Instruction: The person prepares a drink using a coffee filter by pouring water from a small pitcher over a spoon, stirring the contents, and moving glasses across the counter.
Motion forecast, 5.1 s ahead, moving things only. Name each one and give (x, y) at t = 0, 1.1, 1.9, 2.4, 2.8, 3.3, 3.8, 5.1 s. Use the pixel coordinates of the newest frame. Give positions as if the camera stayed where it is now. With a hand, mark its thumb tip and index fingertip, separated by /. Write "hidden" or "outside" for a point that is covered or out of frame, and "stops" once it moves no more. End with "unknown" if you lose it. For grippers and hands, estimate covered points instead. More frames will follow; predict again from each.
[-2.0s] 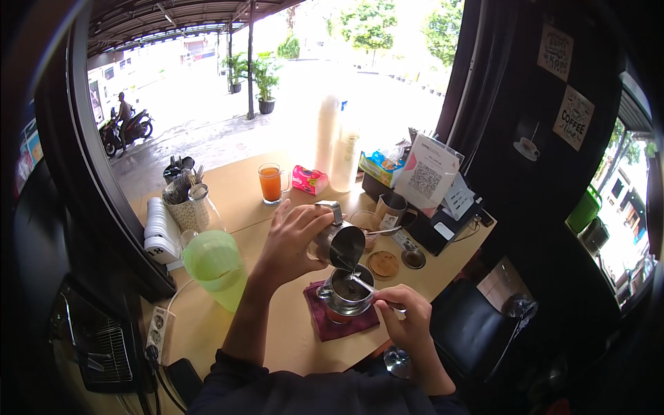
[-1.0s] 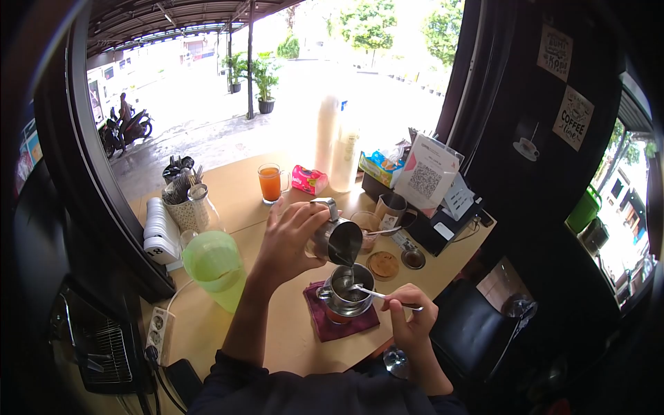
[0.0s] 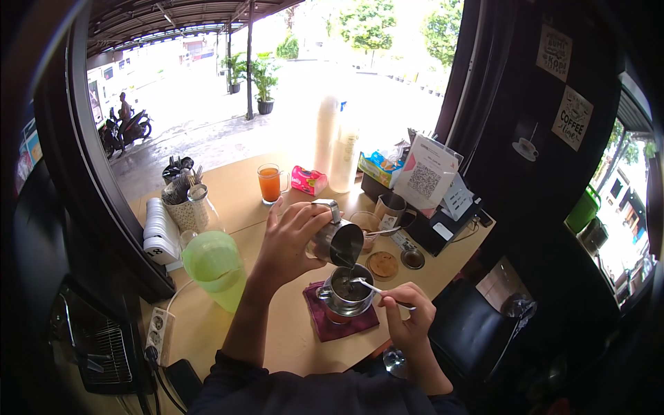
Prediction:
small steel pitcher: (337, 242) (338, 244) (338, 244) (338, 243) (336, 241) (334, 239) (332, 237) (321, 245)
metal spoon: (381, 293) (374, 299) (380, 291) (386, 297) (388, 294) (376, 292) (386, 290) (400, 290)
right hand: (380, 298)/(384, 295) (379, 302)/(382, 299) (383, 297)/(383, 293) (393, 296)/(392, 296) (391, 296)/(391, 296) (384, 296)/(384, 294) (393, 293)/(392, 294) (425, 292)/(414, 292)

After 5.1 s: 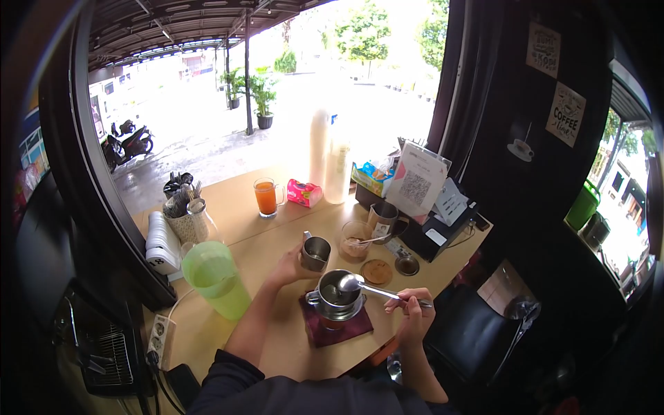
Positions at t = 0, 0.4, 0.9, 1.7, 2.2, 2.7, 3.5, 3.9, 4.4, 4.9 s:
metal spoon: (383, 294) (387, 299) (416, 282) (377, 309) stops
left hand: (321, 276)/(304, 234) (321, 277)/(308, 248) (295, 285)/(287, 272) (333, 311)/(345, 267) (334, 318)/(342, 273) (334, 318)/(340, 272) unknown
right hand: (411, 295)/(401, 296) (411, 298)/(400, 299) (447, 290)/(432, 285) (389, 310)/(396, 311) (387, 269)/(392, 263) (368, 231)/(369, 235) (364, 230)/(365, 233) (365, 231)/(366, 235) (373, 229)/(372, 234) (385, 227)/(382, 232)

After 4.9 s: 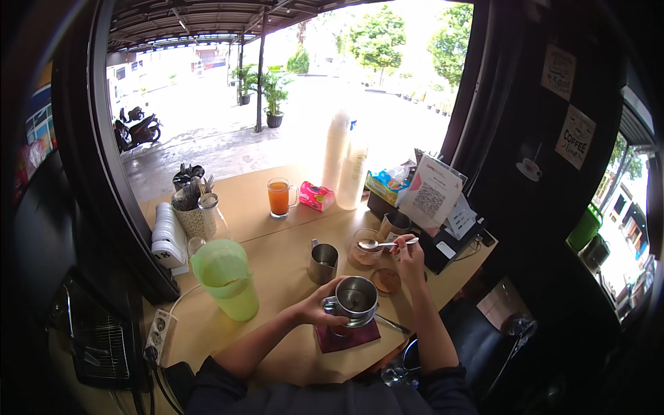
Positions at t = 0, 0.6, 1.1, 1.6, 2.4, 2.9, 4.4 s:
metal spoon: (389, 244) (410, 261) (400, 292) (393, 299) (395, 295) (391, 245) (409, 258)
right hand: (400, 237)/(396, 242) (436, 255)/(427, 260) (414, 293)/(413, 293) (397, 310)/(398, 306) (400, 305)/(401, 304) (401, 240)/(398, 244) (435, 250)/(426, 255)

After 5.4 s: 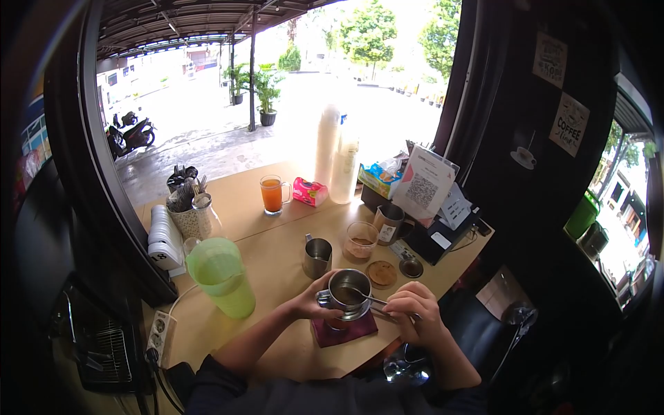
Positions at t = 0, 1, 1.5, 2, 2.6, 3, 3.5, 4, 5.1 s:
metal spoon: (377, 301) (388, 232) (376, 237) (377, 239) (400, 245) (387, 284) (383, 286) (387, 236) (378, 242)
right hand: (387, 312)/(388, 309) (400, 228)/(396, 232) (382, 231)/(380, 236) (384, 233)/(382, 238) (429, 241)/(421, 246) (401, 288)/(401, 288) (395, 292)/(395, 292) (399, 229)/(395, 233) (386, 322)/(392, 310)

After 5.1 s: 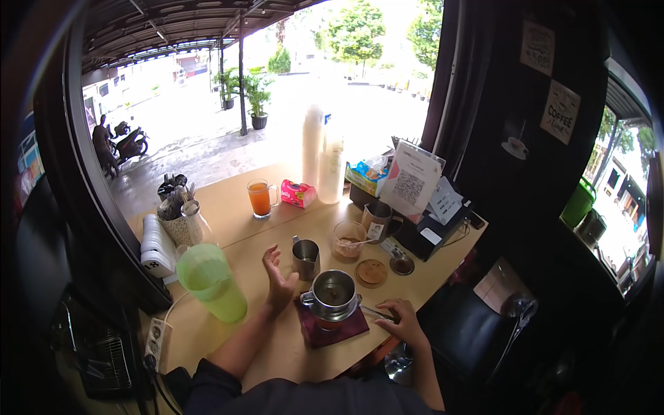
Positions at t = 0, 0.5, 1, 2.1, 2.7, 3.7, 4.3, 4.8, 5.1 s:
small steel pitcher: (305, 259) (305, 256) (300, 238) (322, 247) (323, 249) (325, 250) (327, 252) stops
metal spoon: (375, 312) (374, 313) (374, 309) (377, 289) (353, 295) (355, 295) (352, 294) (356, 295) (357, 295)
left hand: (292, 268)/(272, 247) (321, 273)/(300, 249) (318, 256)/(295, 226) (329, 267)/(314, 222) (327, 264)/(317, 224) (326, 264)/(319, 223) (328, 268)/(321, 225) stops
right hand: (377, 321)/(383, 309) (376, 320)/(381, 313) (381, 314)/(385, 310) (411, 298)/(411, 289) (362, 311)/(363, 300) (365, 306)/(367, 298) (362, 311)/(362, 300) (363, 311)/(364, 299) (362, 305)/(367, 296)

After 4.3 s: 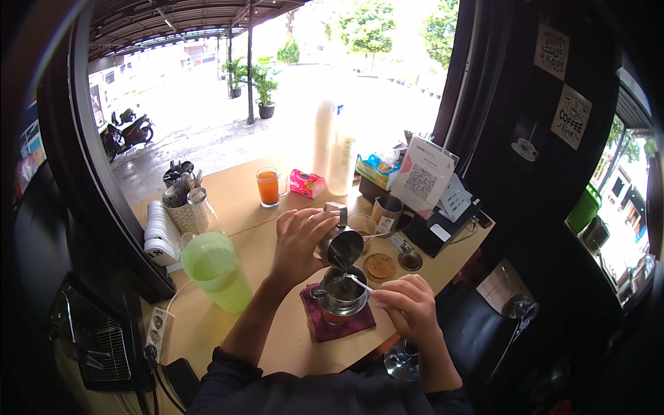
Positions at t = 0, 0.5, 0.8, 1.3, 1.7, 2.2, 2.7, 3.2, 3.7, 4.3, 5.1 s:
right hand: (375, 307)/(376, 296) (376, 306)/(378, 295) (376, 300)/(381, 292) (369, 304)/(372, 292) (368, 304)/(369, 293) (372, 299)/(375, 288) (374, 311)/(378, 299) (375, 301)/(379, 294) (379, 291)/(382, 283) (374, 297)/(374, 288) (377, 290)/(377, 279)

